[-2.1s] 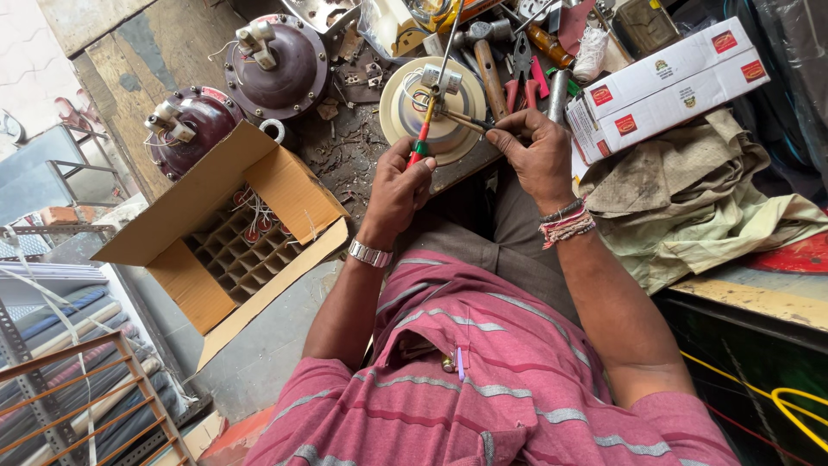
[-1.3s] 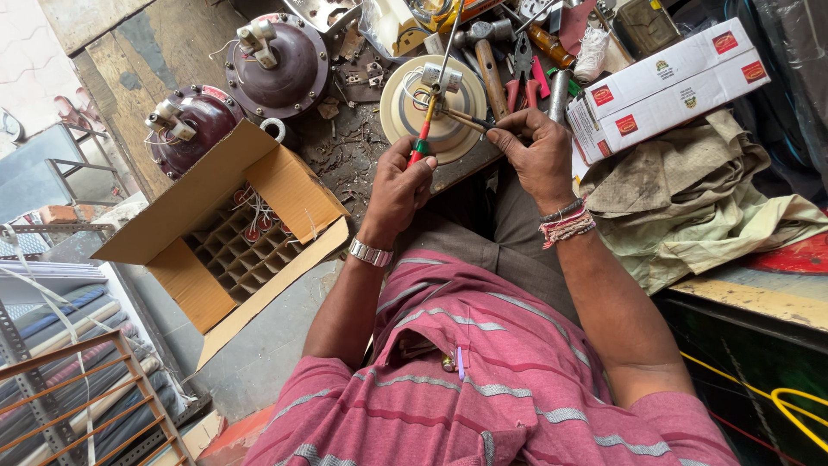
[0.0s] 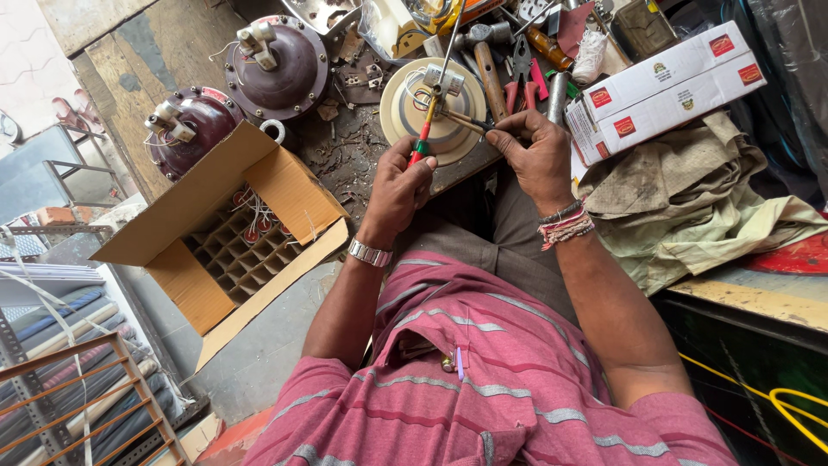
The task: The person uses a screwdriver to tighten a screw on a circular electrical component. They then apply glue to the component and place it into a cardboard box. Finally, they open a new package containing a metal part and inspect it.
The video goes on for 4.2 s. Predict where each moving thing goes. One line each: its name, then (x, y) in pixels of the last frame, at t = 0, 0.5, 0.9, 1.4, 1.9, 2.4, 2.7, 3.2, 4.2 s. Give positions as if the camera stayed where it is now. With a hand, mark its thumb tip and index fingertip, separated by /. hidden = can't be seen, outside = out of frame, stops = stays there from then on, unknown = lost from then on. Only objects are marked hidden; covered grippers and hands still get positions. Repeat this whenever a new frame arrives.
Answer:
long red and green screwdriver: (433, 100) (435, 95) (436, 93) (425, 100) (420, 97) (428, 82) (430, 80) (432, 89) (427, 82)
right hand: (490, 131)/(499, 128) (490, 127)/(499, 124) (491, 126)/(501, 123) (479, 137)/(486, 135) (474, 136)/(481, 134) (484, 120)/(491, 118) (485, 117)/(492, 116) (488, 123)/(495, 122) (483, 115)/(490, 114)

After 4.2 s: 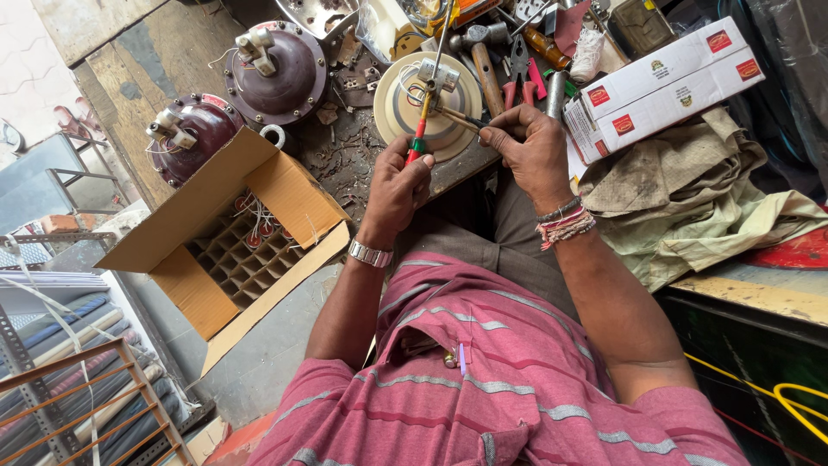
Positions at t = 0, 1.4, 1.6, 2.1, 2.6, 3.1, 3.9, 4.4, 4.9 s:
long red and green screwdriver: (428, 95) (411, 74) (445, 86) (436, 86) (408, 83) (438, 85) (432, 42) (390, 49) (373, 62)
pair of test probes with black wires: (481, 126) (515, 130) (528, 130) (528, 119) (514, 122) (540, 123) (545, 111) (507, 125) (476, 139)
left hand: (431, 158)/(431, 149) (416, 161)/(418, 154) (435, 169)/(436, 163) (430, 171)/(431, 167) (420, 178)/(420, 173) (447, 174)/(449, 159) (444, 149)/(442, 145) (414, 148)/(414, 136) (397, 142)/(397, 142)
right hand: (484, 128)/(490, 127) (514, 126)/(488, 125) (525, 126)/(504, 128) (524, 111)/(510, 117) (517, 113)/(498, 115) (540, 115)/(524, 115) (547, 101)/(532, 102) (508, 114)/(494, 117) (472, 134)/(463, 138)

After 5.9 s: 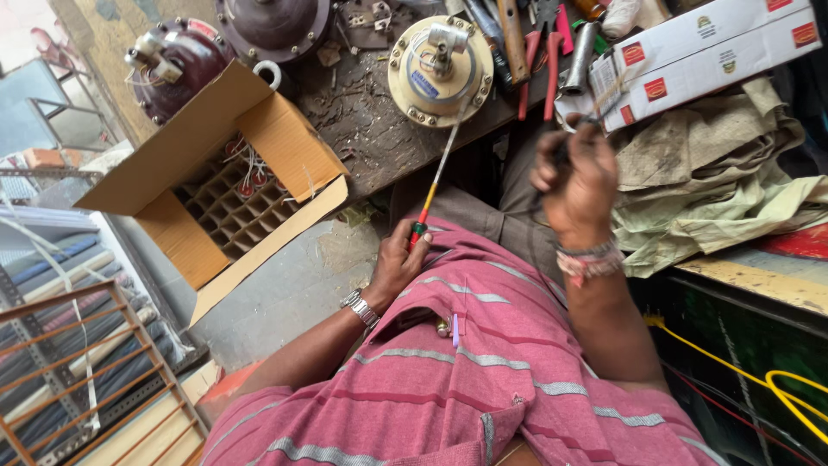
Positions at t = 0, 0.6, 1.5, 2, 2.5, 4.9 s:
cream round fan motor: (440, 71) (440, 71) (440, 71) (440, 71) (440, 71) (446, 54)
long red and green screwdriver: (437, 176) outside outside stops
pair of test probes with black wires: (578, 129) (667, 163) (663, 160) (680, 262) (602, 325) hidden
left hand: (431, 233)/(424, 229) (599, 23)/outside (647, 229)/(653, 237) (658, 300)/(655, 306) (589, 309)/(599, 302) (436, 101)/(416, 35)
right hand: (587, 126)/(573, 115) (645, 182)/(634, 157) unknown

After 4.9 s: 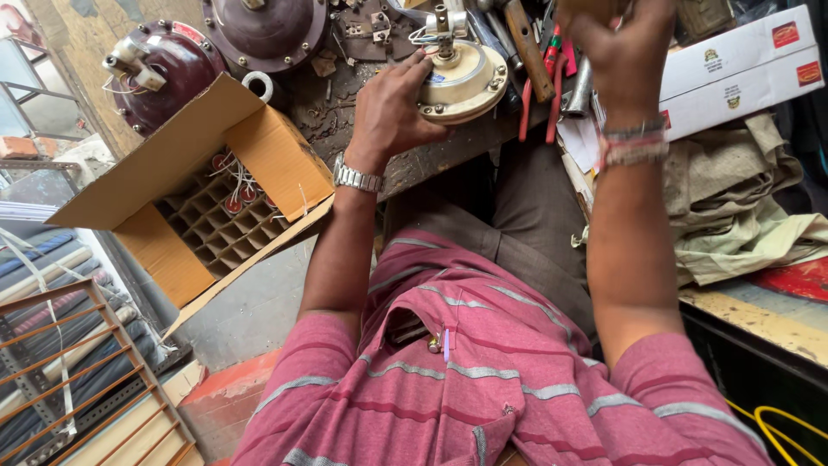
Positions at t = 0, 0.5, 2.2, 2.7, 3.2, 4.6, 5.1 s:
cream round fan motor: (455, 80) (454, 65) (452, 97) (447, 108) (458, 104) stops
tan squeeze bottle with red nozzle: (589, 10) (515, 42) hidden hidden hidden hidden hidden
left hand: (443, 127)/(425, 58) (444, 116)/(425, 49) (442, 152)/(435, 82) (449, 166)/(428, 91) (439, 163)/(433, 82) (440, 57)/(440, 74) (456, 59)/(451, 80)
right hand: (559, 17)/outside (503, 59)/(531, 21) unknown

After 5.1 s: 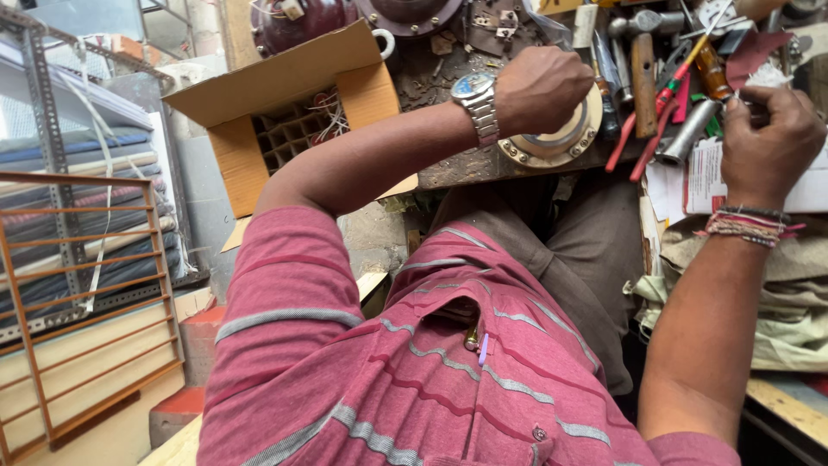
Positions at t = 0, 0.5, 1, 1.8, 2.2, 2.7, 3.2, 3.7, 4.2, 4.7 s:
left hand: (563, 77)/(551, 95) (556, 85)/(531, 94) (572, 93)/(558, 89) (561, 95)/(573, 81) (562, 92)/(565, 82) (563, 88)/(562, 84) (562, 91)/(560, 88) (557, 76)/(552, 91) (571, 86)/(563, 79) (562, 101)/(553, 89)

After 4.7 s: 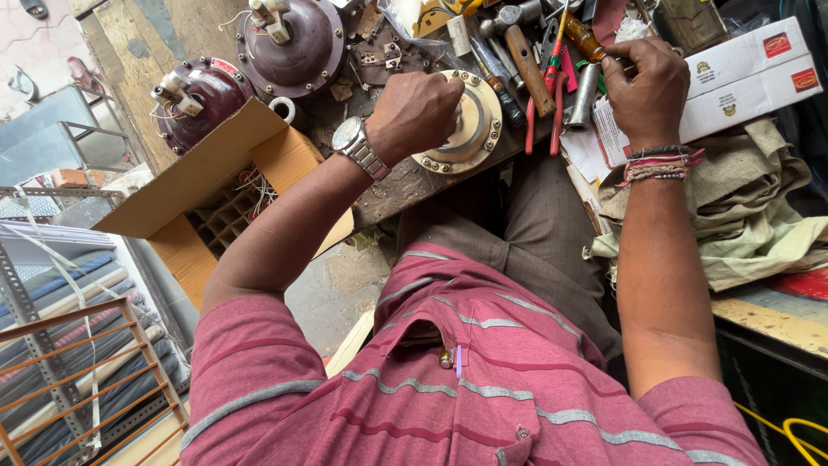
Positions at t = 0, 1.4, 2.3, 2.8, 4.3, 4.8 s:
cream round fan motor: (452, 122) (453, 125) (453, 131) (451, 153) (159, 45) (174, 44)
left hand: (453, 109)/(441, 102) (412, 149)/(398, 138) (435, 141)/(409, 119) (371, 173)/(421, 143) (68, 8)/(125, 30) unknown
right hand: (610, 62)/(611, 56) (501, 150)/(510, 129) (492, 148)/(488, 134) (498, 163)/(495, 126) (732, 417)/(622, 452) (670, 386)/(575, 450)

